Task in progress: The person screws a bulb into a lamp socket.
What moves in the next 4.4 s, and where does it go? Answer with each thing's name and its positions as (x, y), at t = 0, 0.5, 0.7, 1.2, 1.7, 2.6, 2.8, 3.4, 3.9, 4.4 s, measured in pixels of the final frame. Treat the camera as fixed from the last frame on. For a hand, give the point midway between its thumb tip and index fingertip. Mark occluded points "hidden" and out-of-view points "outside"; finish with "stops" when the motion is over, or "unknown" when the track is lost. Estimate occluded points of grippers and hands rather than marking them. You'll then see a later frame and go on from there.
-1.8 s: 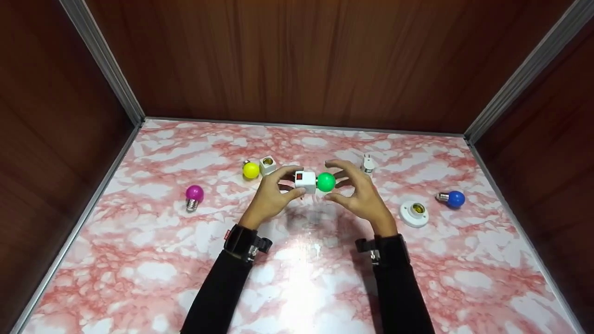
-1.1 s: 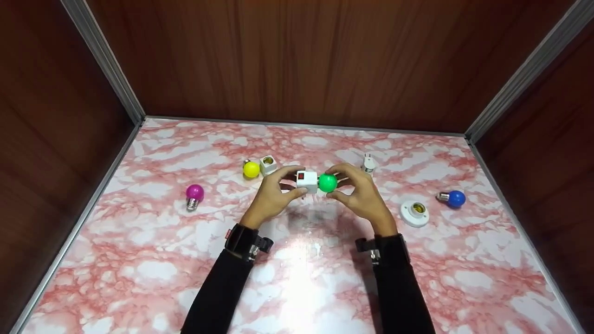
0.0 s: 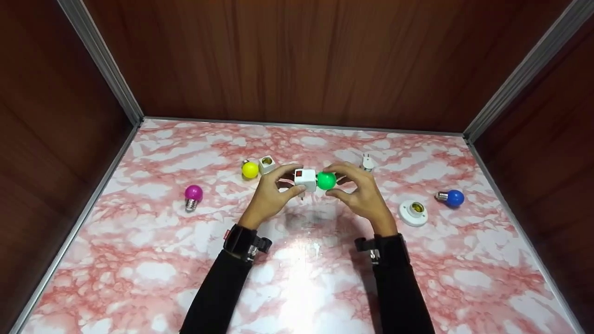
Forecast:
green bulb: (326, 181) (326, 181) (327, 182) (327, 179) (322, 184) (329, 191) (332, 191) (338, 192) (343, 193) (343, 191)
white socket with red switch: (305, 180) (306, 180) (306, 180) (306, 181) (305, 192) (320, 203) (326, 206) (334, 207) (339, 205) (340, 204)
left hand: (308, 173) (309, 175) (310, 175) (310, 177) (312, 183) (325, 195) (328, 197) (337, 199) (340, 199) (341, 197)
right hand: (329, 179) (330, 179) (330, 179) (330, 173) (329, 178) (379, 173) (399, 178) (416, 195) (413, 203) (412, 206)

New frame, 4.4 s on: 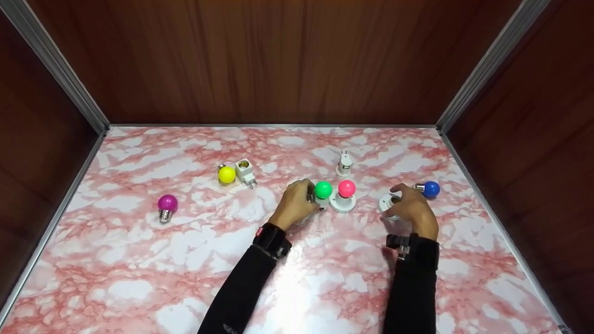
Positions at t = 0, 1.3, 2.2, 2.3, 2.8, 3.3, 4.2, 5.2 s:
yellow bulb: (226, 174) (231, 173) (231, 177) (230, 174) (252, 158) (265, 159) (279, 166) (287, 167)
round white lamp socket: (389, 204) (378, 199) (371, 174) (371, 171) (357, 162) (336, 160) (319, 166) (310, 169)
left hand: (321, 197) (234, 166) (234, 174) (235, 171) (259, 154) (271, 154) (287, 158) (293, 162)
right hand: (391, 200) (382, 197) (371, 168) (372, 163) (363, 158) (353, 164) (330, 162) (321, 168)

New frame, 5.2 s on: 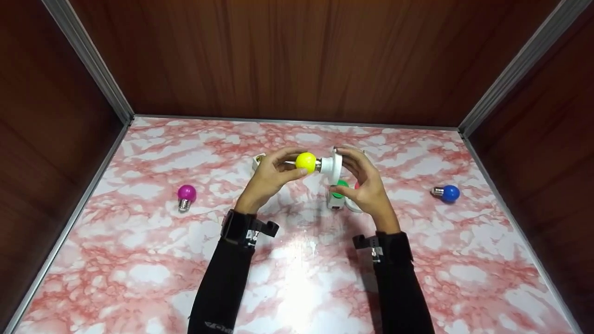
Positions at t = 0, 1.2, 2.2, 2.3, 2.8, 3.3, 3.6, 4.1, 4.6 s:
right hand: (339, 166) (343, 159) stops

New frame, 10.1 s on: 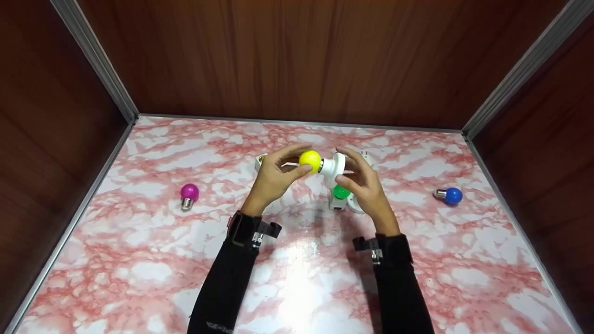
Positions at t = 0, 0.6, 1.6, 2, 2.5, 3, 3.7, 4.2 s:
yellow bulb: (311, 161) (311, 161) (311, 163) (316, 161) (339, 153) (377, 148) (394, 162) (386, 176)
round white lamp socket: (333, 168) (328, 175) (317, 183) (321, 180) (340, 174) (372, 166) (393, 178) (390, 193)
left hand: (315, 154) (315, 153) (316, 157) (312, 157) (288, 155) (236, 160) (203, 173) (202, 180)
right hand: (342, 160) (335, 170) (326, 184) (330, 182) (350, 176) (380, 170) (400, 181) (395, 192)

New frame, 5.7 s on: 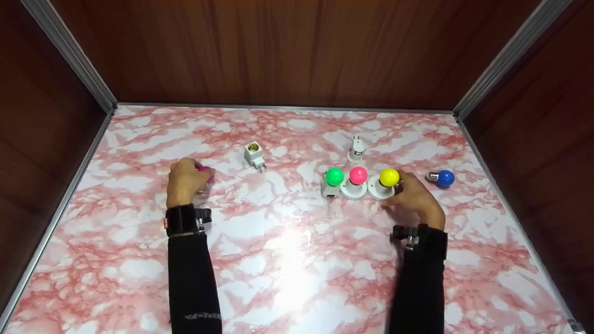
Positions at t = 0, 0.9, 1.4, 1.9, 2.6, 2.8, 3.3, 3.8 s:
magenta bulb: (203, 172) (212, 168) (221, 164) (222, 163) (228, 160) (236, 156) (249, 152) (252, 139)
white plug-in socket with flared rim: (356, 150) (356, 150) (356, 150) (353, 148) (365, 143) (370, 138) (377, 139) (370, 139)
left hand: (215, 169) (222, 159) (231, 157) (232, 155) (239, 153) (246, 150) (259, 143) (259, 129)
right hand: (388, 187) (407, 155) (380, 146) (353, 144) (371, 137) (378, 133) (387, 135) (380, 137)

